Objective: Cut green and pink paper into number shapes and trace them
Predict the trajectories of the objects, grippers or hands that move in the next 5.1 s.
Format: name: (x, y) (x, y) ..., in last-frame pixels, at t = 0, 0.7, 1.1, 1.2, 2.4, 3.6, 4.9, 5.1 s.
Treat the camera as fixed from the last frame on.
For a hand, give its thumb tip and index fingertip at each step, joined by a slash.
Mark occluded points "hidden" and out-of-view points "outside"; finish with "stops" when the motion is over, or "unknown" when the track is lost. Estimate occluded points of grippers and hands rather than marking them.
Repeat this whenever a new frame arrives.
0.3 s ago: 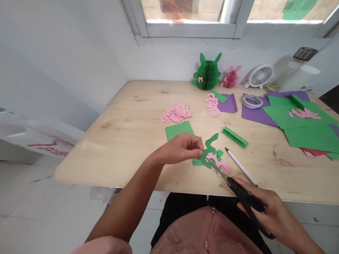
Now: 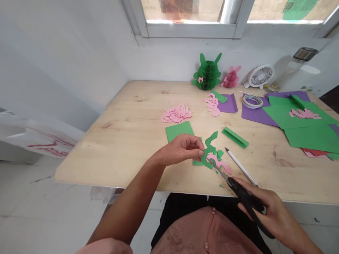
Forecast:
left hand: (208, 155)/(203, 157) (210, 159)/(203, 158) (210, 162)/(203, 161) (211, 162)/(204, 160) (209, 157)/(204, 158) stops
right hand: (238, 203)/(229, 178) (240, 202)/(236, 173) (239, 203)/(233, 176) (238, 204)/(232, 178) (242, 202)/(236, 177) (239, 203)/(233, 179) stops

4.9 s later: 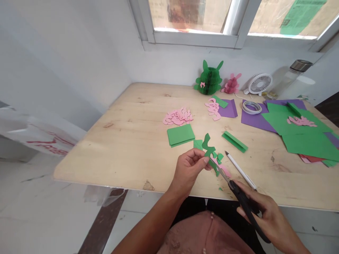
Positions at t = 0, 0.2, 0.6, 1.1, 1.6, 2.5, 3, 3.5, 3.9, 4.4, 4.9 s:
black-handled scissors: (234, 186) (233, 186) (234, 187) (234, 187) (234, 186) (234, 186) (234, 186) (235, 185) (245, 171) (261, 153) (259, 154)
right hand: (236, 207)/(230, 181) (237, 207)/(231, 182) (237, 208)/(232, 182) (237, 207)/(232, 181) (236, 207)/(231, 181) (236, 208)/(232, 180) (236, 207)/(232, 181) (237, 205)/(233, 179) (247, 191)/(245, 170) (270, 166)/(269, 153) (271, 165)/(271, 155)

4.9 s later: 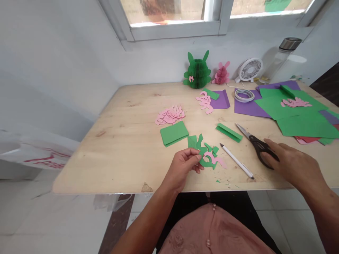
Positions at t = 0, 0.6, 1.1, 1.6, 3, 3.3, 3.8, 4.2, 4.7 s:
curvy green paper cutout: (202, 152) (210, 155) (211, 153) (204, 156) (187, 155) (185, 154) (182, 152) stops
left hand: (204, 156)/(201, 156) (211, 160)/(210, 161) (211, 160)/(210, 158) (205, 160)/(202, 161) (189, 158)/(186, 160) (186, 157)/(184, 159) (182, 154)/(181, 156) (181, 156)/(182, 156) (179, 159)/(181, 156)
right hand: (266, 151)/(266, 141) (215, 162)/(209, 164) (211, 160)/(211, 165) (218, 162)/(216, 167) (203, 156)/(204, 158) (204, 156)/(203, 159) (211, 154)/(210, 157) (215, 161)/(216, 162) (213, 160)/(211, 161)

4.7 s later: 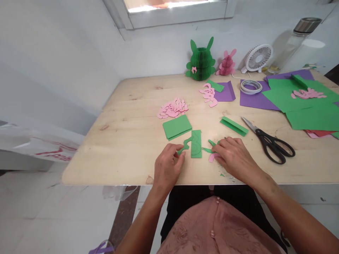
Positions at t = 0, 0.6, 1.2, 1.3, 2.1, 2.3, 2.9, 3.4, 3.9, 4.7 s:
curvy green paper cutout: (185, 147) (184, 147) (185, 147) (185, 148) (186, 151) (185, 151) (190, 155) (201, 151) (201, 151) (193, 149)
curvy pink paper cutout: (213, 159) (221, 168) (219, 164) (219, 164) (212, 162) (209, 160) (204, 160) (204, 157) stops
left hand: (182, 153)/(185, 150) (177, 153)/(180, 149) (179, 153)/(181, 154) (179, 153)/(180, 154) (178, 154)/(179, 157) (179, 154)/(180, 156) (189, 154)/(185, 149) (207, 165)/(203, 169) (207, 164)/(206, 167) (193, 153)/(191, 158)
right hand: (217, 154)/(215, 155) (214, 153)/(216, 158) (222, 153)/(221, 151) (221, 154)/(220, 150) (215, 152)/(213, 147) (212, 149)/(210, 144) (206, 148)/(203, 148) (204, 148)/(206, 155) (203, 148)/(204, 155) (206, 146)/(204, 149)

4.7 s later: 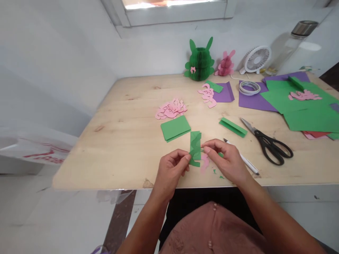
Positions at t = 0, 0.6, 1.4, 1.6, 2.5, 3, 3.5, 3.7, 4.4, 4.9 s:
black-handled scissors: (263, 138) (265, 139) (260, 170) (250, 176) (255, 176) (228, 180) (228, 179) (227, 181) stops
curvy green paper cutout: (194, 152) (193, 145) (188, 143) (187, 144) (194, 146) (199, 147) (200, 144) stops
left hand: (194, 155)/(192, 161) (194, 152)/(191, 156) (192, 150)/(187, 151) (192, 153)/(187, 154) (196, 155)/(192, 159) (200, 155)/(197, 157) (201, 153)/(198, 155) (203, 153)/(199, 155) (205, 153)/(202, 157) (205, 154)/(202, 156)
right hand: (207, 148)/(205, 152) (270, 149)/(269, 141) (263, 195)/(249, 172) (257, 204)/(242, 177) (274, 206)/(233, 171) (230, 201)/(222, 175) (230, 201)/(223, 176) (231, 202)/(223, 176) (230, 203)/(224, 178) (232, 205)/(226, 179)

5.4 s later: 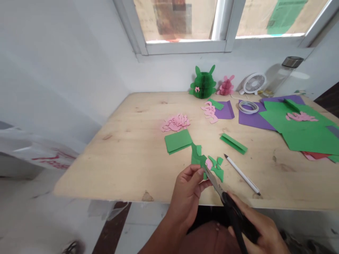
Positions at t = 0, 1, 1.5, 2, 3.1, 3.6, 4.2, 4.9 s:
right hand: (232, 227)/(224, 195) (236, 228)/(229, 197) (237, 224)/(232, 196) (235, 223)/(229, 196) (234, 222)/(227, 194) (236, 221)/(226, 195) (237, 223)/(227, 196) (239, 223)/(230, 197)

